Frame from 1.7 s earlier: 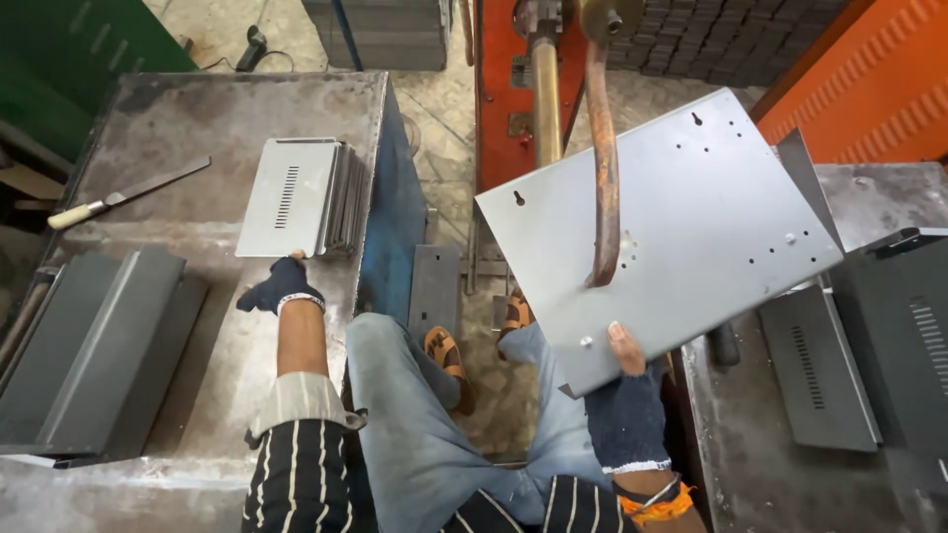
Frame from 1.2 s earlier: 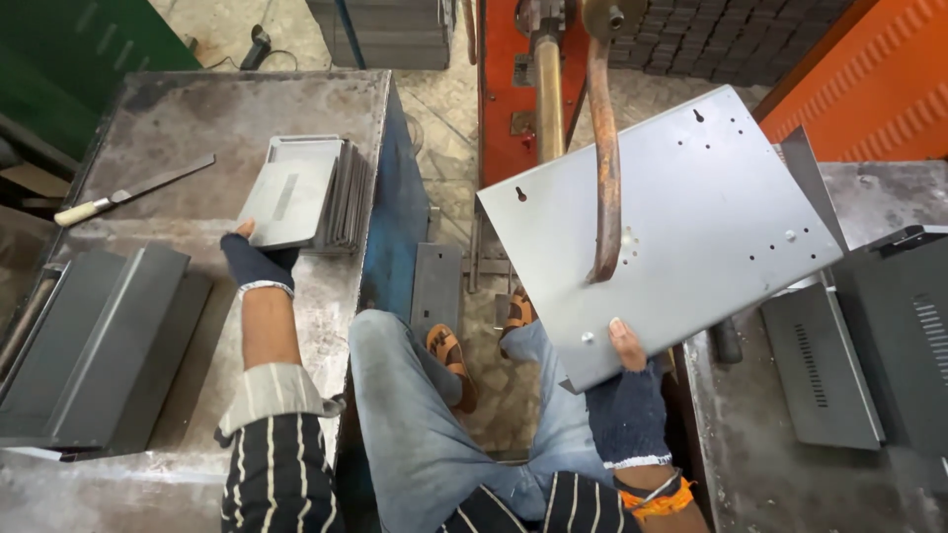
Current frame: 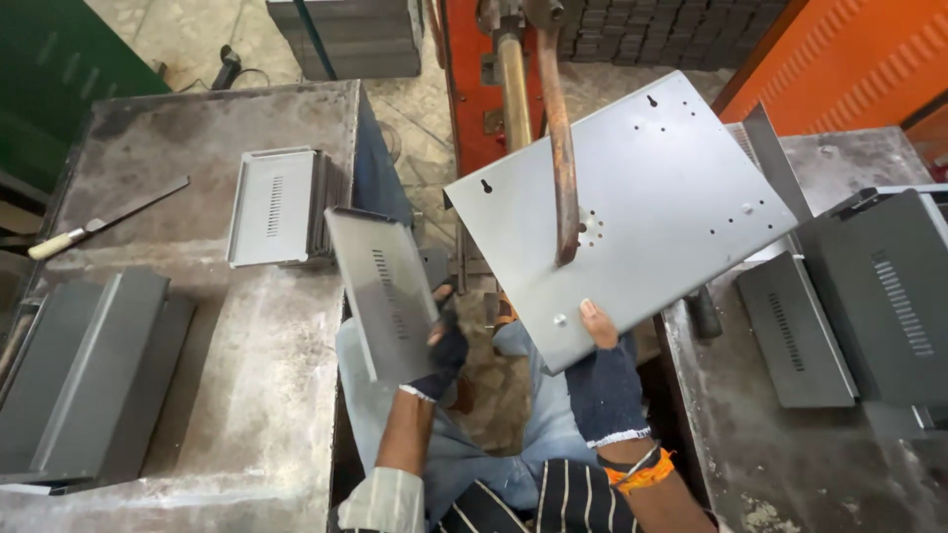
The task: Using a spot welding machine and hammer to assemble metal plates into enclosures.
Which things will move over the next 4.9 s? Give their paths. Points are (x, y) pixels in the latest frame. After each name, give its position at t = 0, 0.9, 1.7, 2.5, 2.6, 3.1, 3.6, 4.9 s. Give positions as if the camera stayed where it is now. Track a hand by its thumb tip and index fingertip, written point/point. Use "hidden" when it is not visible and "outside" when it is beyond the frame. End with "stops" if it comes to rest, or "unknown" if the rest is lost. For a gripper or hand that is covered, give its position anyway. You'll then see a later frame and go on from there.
gray sheet-metal enclosure body: (622, 219) (613, 215) (607, 198) (619, 144) (618, 144) (625, 139) (627, 149) (623, 160)
small vented metal plate: (385, 293) (483, 277) (491, 279) (495, 195) (494, 195) (500, 187) (510, 206) (597, 286)
left hand: (403, 303)/(446, 290) (470, 291)/(505, 295) (556, 333)/(474, 262) (563, 286)/(484, 198) (562, 285)/(485, 197) (562, 278)/(489, 188) (566, 291)/(510, 217) (511, 251)/(522, 234)
right hand: (595, 318)/(588, 302) (577, 329)/(580, 300) (594, 296)/(585, 282) (600, 219)/(584, 214) (596, 218)/(584, 214) (597, 221)/(584, 208) (603, 227)/(599, 212) (702, 229)/(686, 218)

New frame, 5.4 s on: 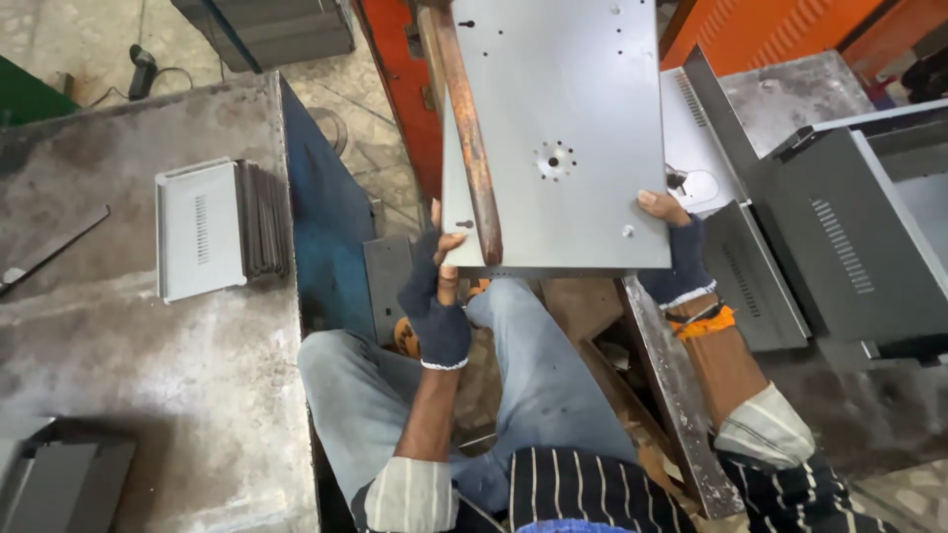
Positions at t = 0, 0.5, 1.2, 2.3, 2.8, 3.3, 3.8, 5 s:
gray sheet-metal enclosure body: (555, 136) (559, 137) (557, 136) (451, 149) (435, 153) (554, 193) (548, 251) (625, 213)
small vented metal plate: (551, 272) (571, 267) (568, 268) (458, 286) (436, 283) (540, 299) (478, 299) (491, 276)
left hand: (450, 261)/(462, 239) (495, 273)/(468, 227) (485, 275)/(441, 230) (361, 293)/(384, 294) (333, 294)/(357, 291) (463, 273)/(435, 269) (463, 240)/(419, 211) (499, 277)/(471, 213)
right hand: (647, 199)/(624, 177) (663, 174)/(632, 172) (658, 176)/(627, 170) (557, 193)/(539, 190) (518, 204)/(507, 200) (614, 251)/(594, 241) (524, 209)/(531, 175) (540, 182)/(577, 197)

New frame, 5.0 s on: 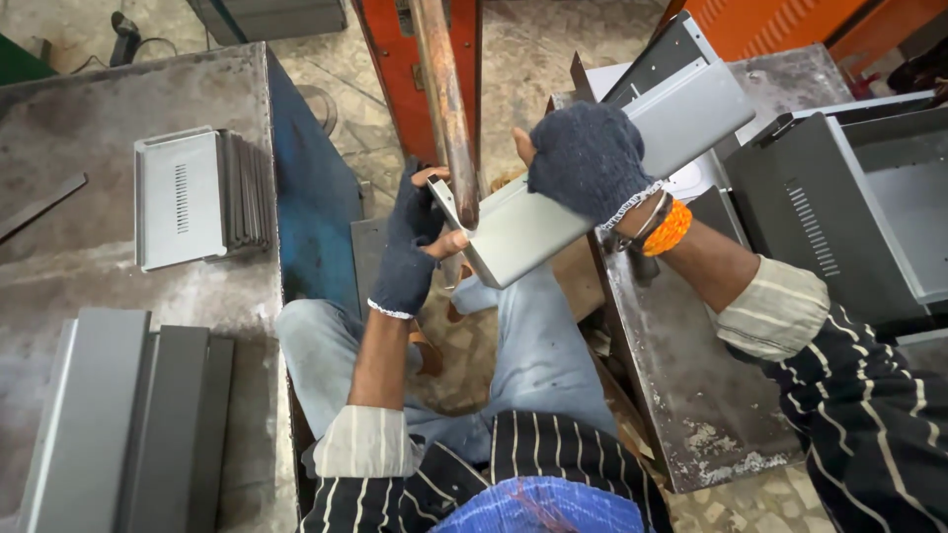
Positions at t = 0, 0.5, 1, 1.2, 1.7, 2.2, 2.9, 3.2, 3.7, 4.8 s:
gray sheet-metal enclosure body: (600, 178) (594, 171) (595, 143) (596, 139) (590, 176) (561, 266) (511, 319) (369, 262) (317, 190) (329, 193)
small vented metal plate: (464, 237) (461, 240) (454, 209) (454, 204) (457, 241) (429, 309) (519, 321) (510, 280) (484, 226) (489, 227)
left hand: (472, 238)/(446, 172) (466, 243)/(444, 185) (466, 203)/(440, 146) (463, 193)/(440, 139) (378, 191)/(440, 171) (330, 262)/(373, 240) (394, 267)/(402, 293) (431, 206)/(402, 234) (406, 152)/(385, 169) (410, 156)/(388, 176)
right hand: (518, 143)/(554, 161) (513, 154)/(546, 167) (509, 113)/(543, 133) (509, 108)/(540, 128) (508, 142)/(543, 157) (523, 200)/(548, 238) (634, 245)/(576, 235) (563, 245)/(567, 197) (475, 242)/(485, 167) (479, 240)/(490, 169)

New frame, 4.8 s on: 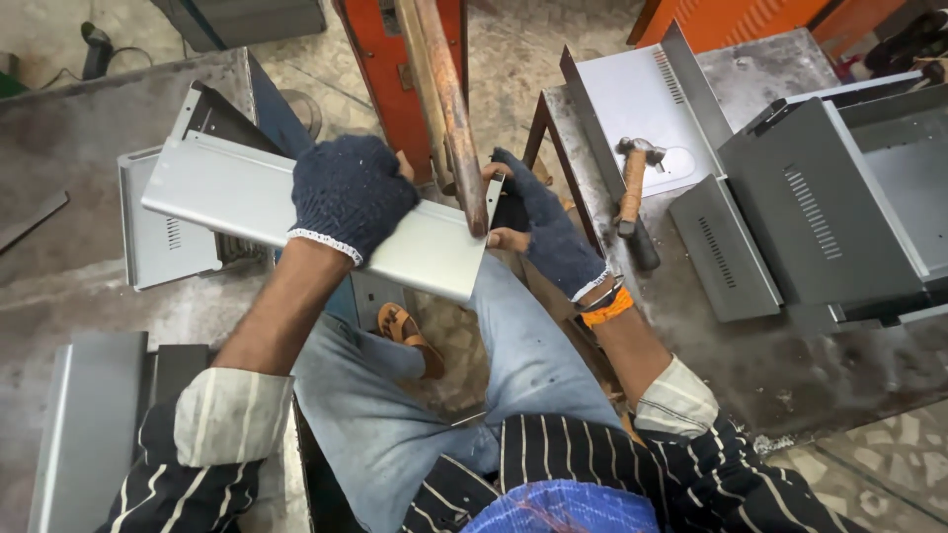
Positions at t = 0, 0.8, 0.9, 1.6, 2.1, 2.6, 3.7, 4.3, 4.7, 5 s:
gray sheet-metal enclosure body: (326, 204) (330, 181) (336, 178) (339, 185) (340, 281) (401, 369) outside (893, 184) stops
small vented metal plate: (489, 230) (495, 209) (494, 206) (498, 210) (503, 285) (552, 314) hidden hidden hidden hidden
gray sheet-metal enclosure body: (92, 432) (92, 432) (92, 432) (92, 432) (92, 432) (92, 432) (92, 432) (92, 432) (92, 432) (92, 456)
left hand: (406, 162)/(384, 184) (418, 152)/(397, 158) (419, 147)/(403, 149) (422, 146)/(405, 147) (425, 220)/(402, 232) (470, 278)/(447, 298) (668, 325)/(662, 283) (442, 309)/(452, 283) (183, 366)/(79, 363) (171, 433)/(26, 450)
right hand: (479, 243)/(487, 172) (495, 192)/(490, 152) (498, 185)/(492, 143) (502, 190)/(499, 146) (500, 290)/(517, 209) (580, 282)/(550, 231) (816, 267)/(809, 278) (476, 347)/(471, 322) (311, 347)/(313, 330) (305, 348)/(306, 334)

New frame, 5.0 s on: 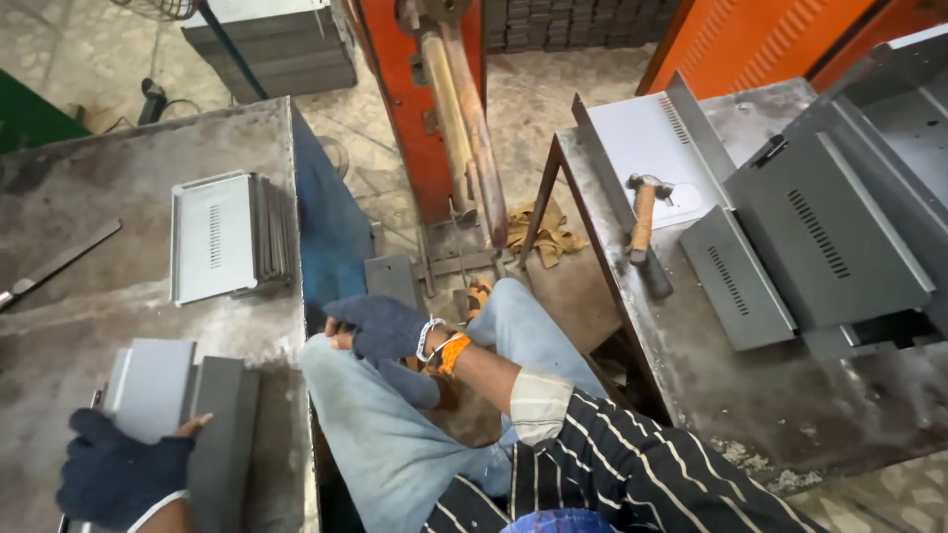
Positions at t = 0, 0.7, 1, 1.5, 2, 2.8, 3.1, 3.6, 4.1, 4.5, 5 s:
gray sheet-metal enclosure body: (145, 422) (203, 459) (186, 474) (93, 524) hidden (552, 171) (713, 162) (551, 178) (560, 181) (554, 156) (555, 182)
small vented metal plate: (213, 237) (213, 237) (213, 237) (213, 237) (213, 237) (213, 237) (213, 237) (213, 237) (211, 231) (261, 169) (300, 311)
left hand: (202, 427)/(76, 433) (261, 413)/(166, 420) (247, 406)/(142, 418) (194, 416)/(92, 396) (226, 413)/(198, 343) (513, 275)/(482, 243) (630, 278)/(625, 265) (484, 280)/(497, 279) (257, 221)/(219, 204) (270, 203)/(259, 194) (312, 316)/(342, 297)
right hand: (331, 345)/(332, 334) (311, 361)/(313, 350) (305, 366)/(304, 347) (245, 371)/(153, 335) (262, 387)/(164, 297) (555, 256)/(618, 202) (648, 258)/(637, 250) (554, 272)/(548, 257) (560, 280)/(558, 266) (566, 305)/(562, 287) (552, 279)/(547, 261)

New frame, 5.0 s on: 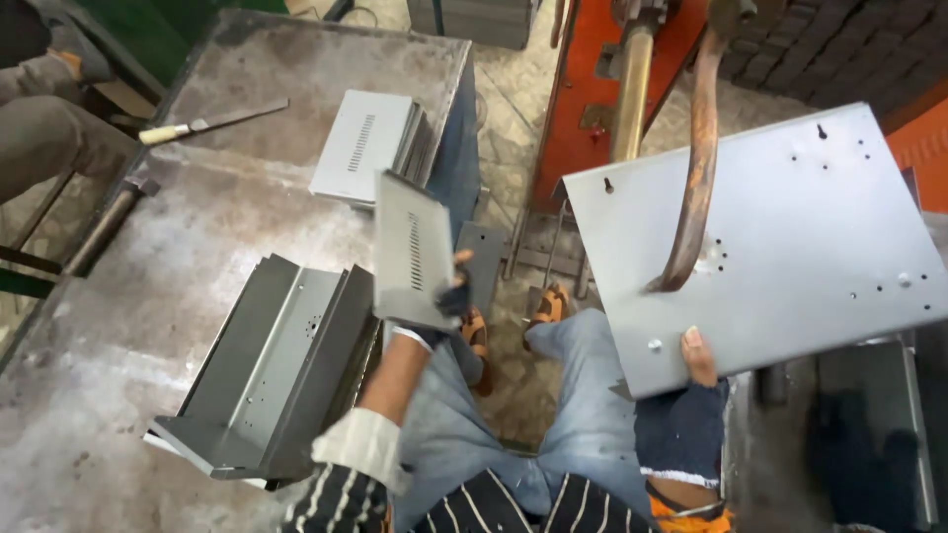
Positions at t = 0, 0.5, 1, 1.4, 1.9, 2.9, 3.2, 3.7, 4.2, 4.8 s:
gray sheet-metal enclosure body: (755, 249) (750, 244) (738, 245) (743, 228) (764, 182) (771, 179) (751, 201) (725, 222) (739, 200) (752, 203)
small vented metal plate: (413, 252) (565, 295) (579, 283) (593, 263) (619, 200) (629, 192) (599, 255) (686, 340) (704, 327) (710, 328)
left hand: (420, 260)/(452, 254) (540, 284)/(570, 300) (553, 265)/(582, 273) (595, 297)/(554, 241) (638, 315)/(583, 198) (637, 307)/(594, 186) (554, 217)/(553, 206) (582, 262)/(598, 242) (600, 263)/(608, 250) (608, 256)/(619, 250)
right hand: (688, 341)/(685, 318) (688, 331)/(683, 313) (687, 337)/(681, 314) (690, 320)/(684, 299) (707, 257)/(694, 246) (698, 261)/(694, 248) (708, 304)/(702, 285) (786, 303)/(767, 286) (811, 287)/(789, 275) (813, 293)/(784, 279)

